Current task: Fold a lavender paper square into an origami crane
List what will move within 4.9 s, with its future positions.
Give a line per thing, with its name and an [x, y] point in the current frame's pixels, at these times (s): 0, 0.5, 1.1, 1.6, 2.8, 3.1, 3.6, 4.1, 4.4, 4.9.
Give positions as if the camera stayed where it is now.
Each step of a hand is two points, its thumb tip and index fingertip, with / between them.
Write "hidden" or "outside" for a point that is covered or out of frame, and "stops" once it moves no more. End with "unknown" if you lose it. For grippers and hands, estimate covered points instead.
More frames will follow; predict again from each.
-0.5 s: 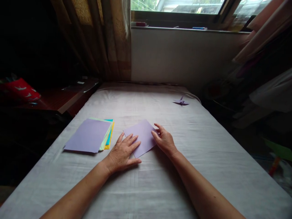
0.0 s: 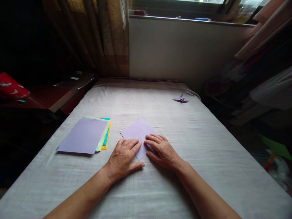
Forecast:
left hand: [143, 164]/[143, 144] [128, 146]/[131, 138] [128, 142]/[130, 135] [149, 165]/[149, 145] [150, 163]/[147, 141] stops
right hand: [148, 152]/[143, 143] [149, 144]/[147, 145] [153, 141]/[152, 143] [151, 138]/[150, 132] [150, 136]/[150, 138] stops

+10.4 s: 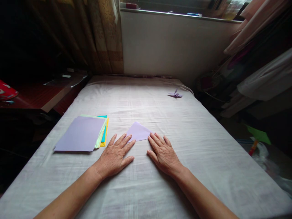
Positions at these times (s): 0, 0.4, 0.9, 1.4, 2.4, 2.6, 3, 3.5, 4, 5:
lavender paper square: [137, 133] [136, 133] [135, 134] [138, 132] [138, 134] [137, 133] [137, 134] [140, 134] [136, 136] [142, 144]
left hand: [133, 158]/[135, 142] [121, 163]/[123, 144] [123, 155]/[121, 140] [137, 158]/[136, 140] [128, 153]/[132, 139] [126, 150]/[127, 135] [126, 146]/[128, 134] [129, 147]/[133, 141] [129, 150]/[138, 148] [128, 146]/[130, 140]

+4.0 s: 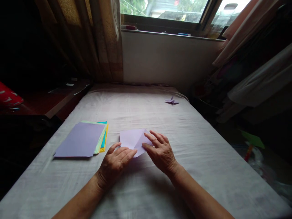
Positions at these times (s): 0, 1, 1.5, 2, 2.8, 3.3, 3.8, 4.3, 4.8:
lavender paper square: [136, 141] [141, 149] [139, 145] stops
left hand: [128, 154]/[137, 152] [128, 151]/[129, 145] [147, 175]/[150, 157] [147, 177]/[149, 154] stops
right hand: [147, 146]/[143, 145] [156, 152]/[154, 155] [156, 150]/[155, 152] [156, 150]/[155, 152] [155, 150]/[154, 151] [151, 152]/[153, 144] [153, 153]/[158, 139] [165, 151]/[165, 138] [149, 171]/[146, 151]

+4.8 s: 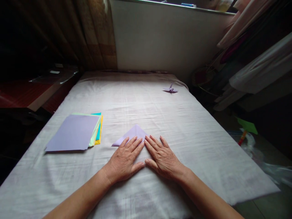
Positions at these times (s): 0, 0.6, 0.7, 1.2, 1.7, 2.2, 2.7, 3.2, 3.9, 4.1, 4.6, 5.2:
lavender paper square: [136, 134] [135, 137] [135, 137] [137, 134] [138, 127] [140, 130] [139, 129] [136, 131] [135, 136] [135, 138] [133, 138] [132, 135]
left hand: [144, 165]/[145, 143] [116, 167]/[120, 145] [112, 168]/[116, 146] [131, 150]/[131, 138] [134, 145]/[136, 134] [125, 144]/[127, 134] [129, 134]/[127, 123] [127, 133]/[124, 118] [125, 147]/[128, 149] [121, 151]/[127, 147] [118, 143]/[123, 141] [139, 158]/[141, 140]
right hand: [146, 160]/[143, 141] [145, 160]/[142, 142] [146, 160]/[143, 142] [145, 156]/[145, 139] [134, 151]/[135, 134] [155, 158]/[152, 142] [148, 138]/[149, 130] [149, 140]/[147, 139] [146, 146]/[141, 143] [150, 148]/[142, 145] [148, 140]/[147, 143] [145, 136]/[145, 132]

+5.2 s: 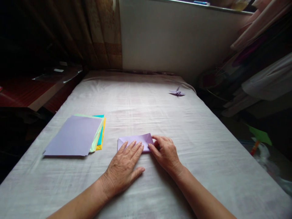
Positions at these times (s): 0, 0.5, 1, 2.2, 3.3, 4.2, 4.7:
lavender paper square: [136, 141] [137, 141] [136, 141] [137, 141] [136, 144] [136, 150] [136, 148]
left hand: [143, 168]/[146, 148] [143, 170]/[144, 147] [143, 170]/[144, 147] [143, 169]/[144, 148] [113, 175]/[120, 156] [122, 153]/[127, 152] [117, 153]/[129, 145]
right hand: [151, 143]/[150, 138] [151, 142]/[150, 134] [151, 142]/[150, 135] [152, 149]/[156, 144] [154, 148]/[156, 144] [150, 148]/[143, 139] [152, 148]/[144, 149]

